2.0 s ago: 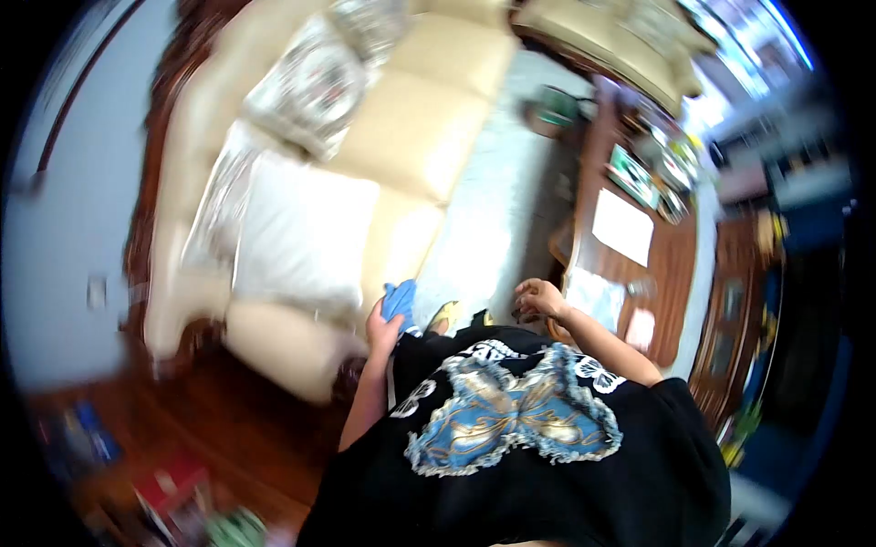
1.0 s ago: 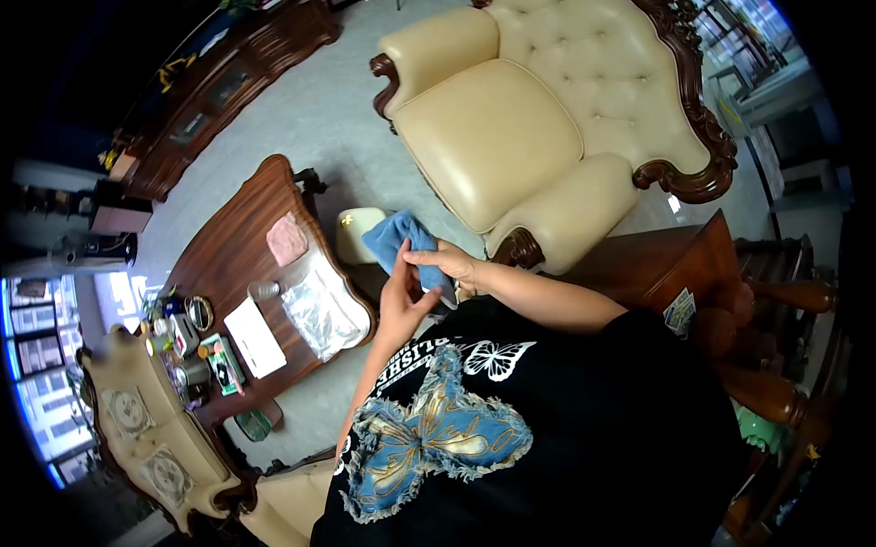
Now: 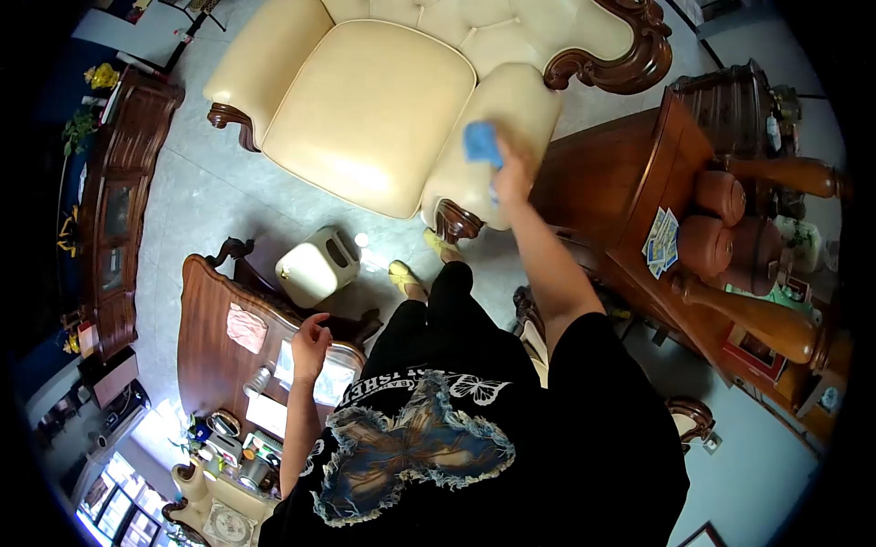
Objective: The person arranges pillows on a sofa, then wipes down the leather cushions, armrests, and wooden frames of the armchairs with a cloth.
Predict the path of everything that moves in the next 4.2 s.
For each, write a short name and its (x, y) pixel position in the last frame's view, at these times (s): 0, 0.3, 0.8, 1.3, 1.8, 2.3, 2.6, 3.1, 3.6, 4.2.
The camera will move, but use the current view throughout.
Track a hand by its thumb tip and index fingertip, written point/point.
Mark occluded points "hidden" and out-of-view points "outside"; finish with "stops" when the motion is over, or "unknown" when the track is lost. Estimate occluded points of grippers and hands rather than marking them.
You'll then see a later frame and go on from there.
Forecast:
blue cleaning cloth: (482, 144) (577, 115) (413, 193) (458, 173) (532, 107) (476, 164) (561, 142) (436, 179) (515, 212) (497, 68)
left hand: (326, 331)/(327, 318) (346, 369)/(347, 358) (402, 365)/(399, 352) (426, 383)/(421, 372) (438, 387)/(432, 377) (423, 373)/(417, 362) (423, 376)/(418, 365) (417, 363)/(413, 351) (422, 355)/(418, 344) (416, 321)/(419, 310)
right hand: (499, 163)/(499, 136) (576, 115)/(586, 115) (438, 175)/(414, 173) (472, 171)/(471, 166) (526, 119)/(528, 97) (504, 168)/(488, 147) (556, 132)/(573, 122) (462, 180)/(435, 169) (537, 218)/(513, 196) (515, 79)/(506, 55)

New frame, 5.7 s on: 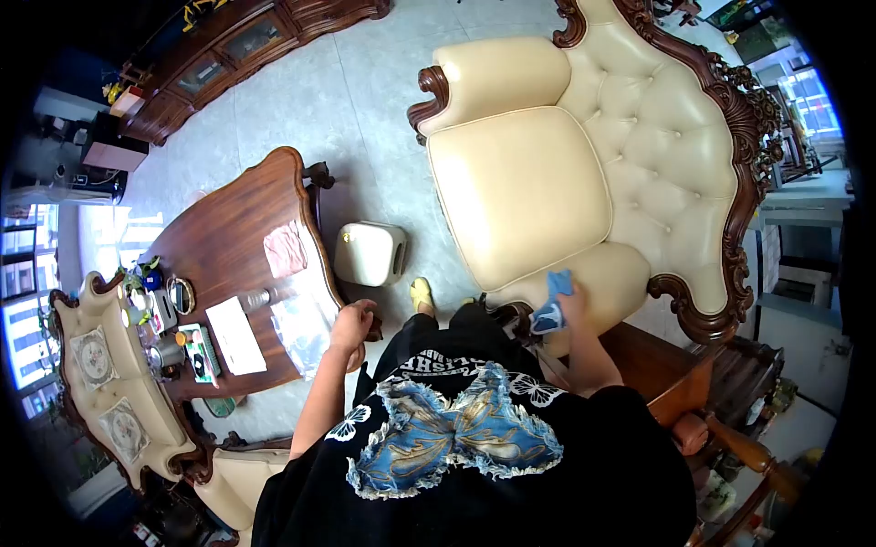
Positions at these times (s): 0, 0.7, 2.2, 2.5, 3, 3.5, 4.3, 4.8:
blue cleaning cloth: (554, 293) (534, 263) (386, 255) (390, 211) (347, 126) (318, 83) (497, 49) (472, 86)
left hand: (371, 313)/(374, 304) (349, 258)/(350, 251) (437, 46)/(446, 52) (475, 29)/(483, 36) outside outside outside outside
right hand: (555, 292)/(561, 280) (536, 273)/(537, 258) (388, 251)/(400, 261) (389, 207)/(403, 220) (342, 121)/(344, 137) (315, 78)/(314, 90) (487, 33)/(484, 49) (467, 66)/(470, 76)

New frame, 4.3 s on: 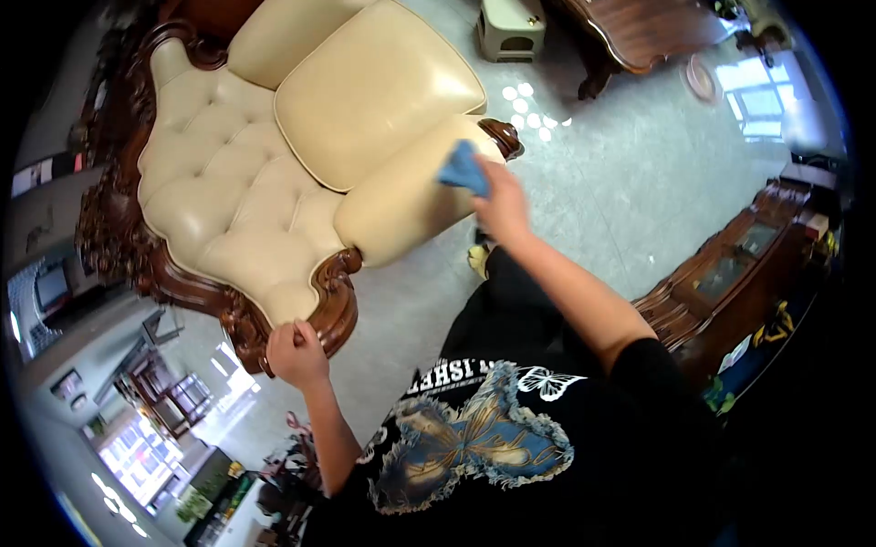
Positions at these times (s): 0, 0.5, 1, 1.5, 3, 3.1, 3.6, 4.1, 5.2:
blue cleaning cloth: (464, 168) (482, 138) (405, 212) (507, 132) (369, 264) (347, 256) (98, 203) (116, 207) (97, 317)
left hand: (299, 322)/(301, 341) (281, 360)/(289, 378) (274, 372)/(281, 387) (294, 377)/(298, 392) (295, 351)/(295, 346) (278, 342)/(279, 336) (207, 302)/(209, 297) (129, 195)/(131, 192) (155, 180)/(172, 173)
right hand: (481, 197)/(481, 160) (494, 165)/(487, 153) (424, 203)/(407, 191) (530, 155)/(508, 132) (393, 276)/(355, 242) (372, 268)/(337, 228) (119, 198)/(92, 206) (143, 245)/(96, 223) (101, 337)/(86, 314)

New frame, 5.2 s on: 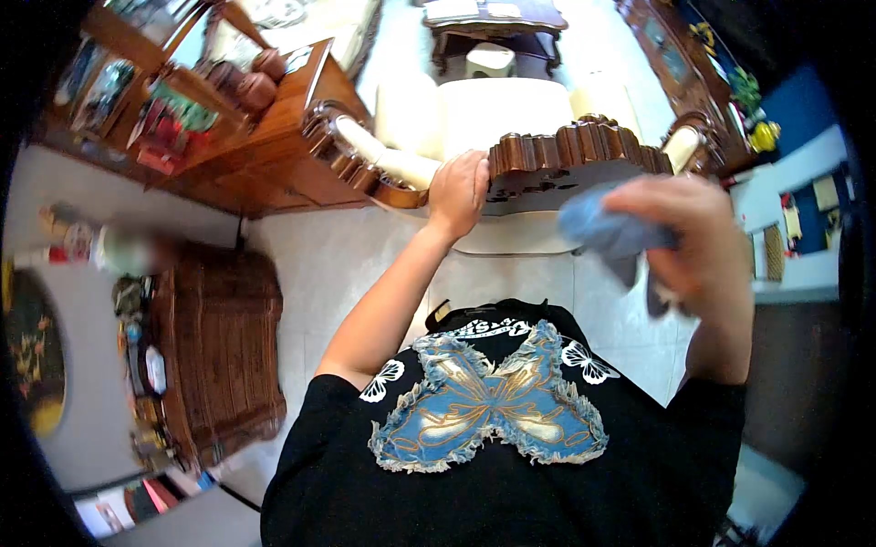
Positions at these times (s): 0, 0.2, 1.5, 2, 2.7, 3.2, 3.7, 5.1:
blue cleaning cloth: (612, 230) (671, 95) (618, 119) (642, 89) (612, 165) (630, 166) (640, 167) (684, 233)
left hand: (485, 162)/(487, 163) (500, 161)/(501, 157) (466, 154)/(470, 140) (460, 150)/(464, 137) (500, 111)/(503, 66) (516, 159)/(515, 98) (532, 172)/(522, 111) (538, 176)/(530, 121)
right hand: (648, 215)/(619, 183) (679, 126)/(668, 61) (643, 163)/(634, 107) (654, 136)/(662, 85) (626, 194)/(638, 161) (635, 194)/(635, 166) (656, 193)/(651, 163) (696, 230)/(697, 211)

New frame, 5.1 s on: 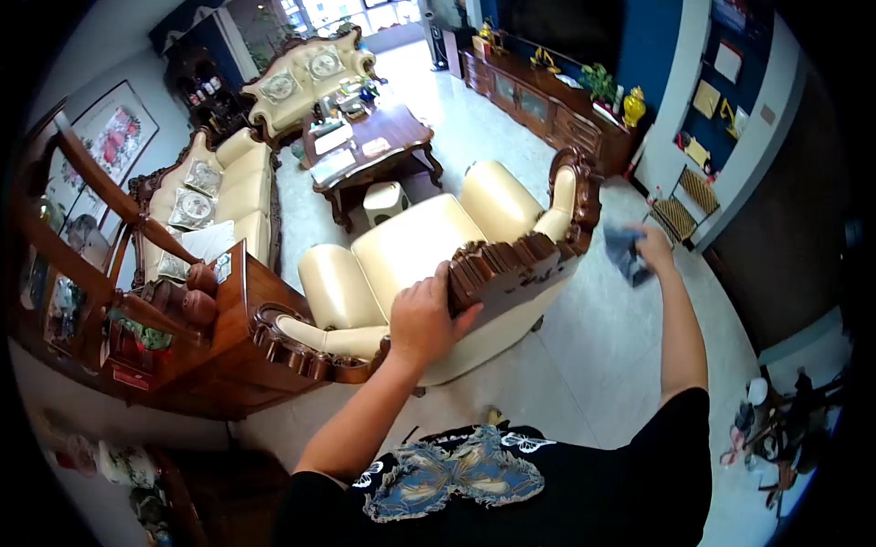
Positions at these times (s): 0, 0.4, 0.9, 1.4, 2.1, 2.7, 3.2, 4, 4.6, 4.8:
blue cleaning cloth: (626, 252) (611, 265) (601, 265) (570, 228) (605, 257) (585, 239) (493, 305) (434, 397) (361, 392) (390, 341)
left hand: (474, 305)/(444, 262) (461, 298)/(434, 256) (450, 298)/(418, 253) (449, 298)/(416, 252) (485, 292)/(450, 252) (464, 313)/(451, 274) (444, 371)/(441, 335) (442, 411)/(440, 407) (366, 385)/(344, 372) (385, 357)/(373, 333)
right hand: (634, 242)/(625, 225) (622, 263)/(606, 253) (616, 260)/(604, 250) (588, 230)/(572, 225) (618, 257)/(598, 236) (612, 242)/(583, 204) (520, 296)/(489, 276) (465, 388)/(439, 375) (485, 257)/(456, 243) (501, 188)/(486, 170)

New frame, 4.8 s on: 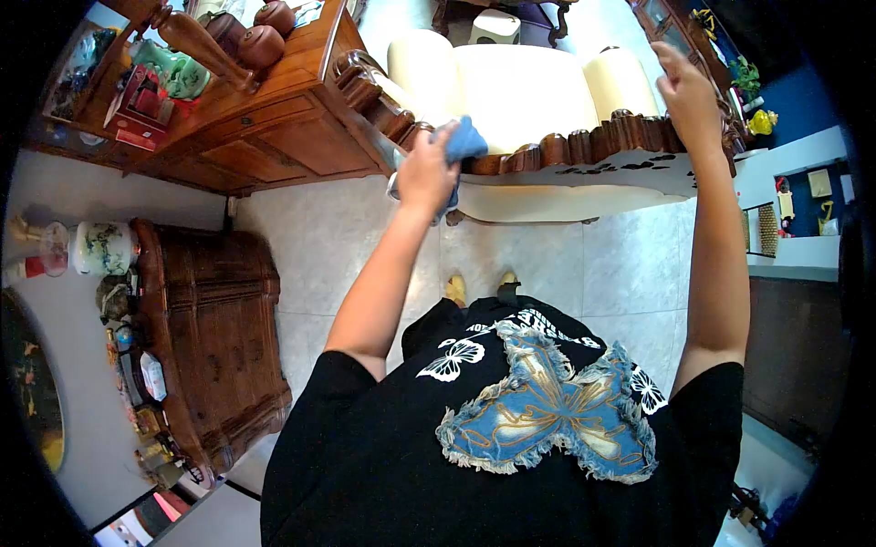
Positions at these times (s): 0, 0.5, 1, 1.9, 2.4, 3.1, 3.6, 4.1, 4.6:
blue cleaning cloth: (458, 148) (401, 183) (369, 144) (337, 112) (362, 80) (372, 90) (423, 99) (425, 123) (459, 158)
left hand: (443, 162)/(444, 132) (405, 198)/(401, 165) (366, 166)/(374, 133) (322, 123)/(338, 101) (347, 87)/(374, 67) (348, 93)/(389, 75) (421, 87)/(446, 99) (424, 111)/(434, 129) (469, 148)/(477, 168)
right hand: (661, 78)/(656, 54) (624, 84)/(624, 85) (638, 94)/(638, 91) (673, 105)/(672, 102) (707, 135)/(705, 130) (749, 281)/(750, 262) (761, 301)/(763, 286) (760, 307)/(761, 296) (764, 297)/(766, 286)

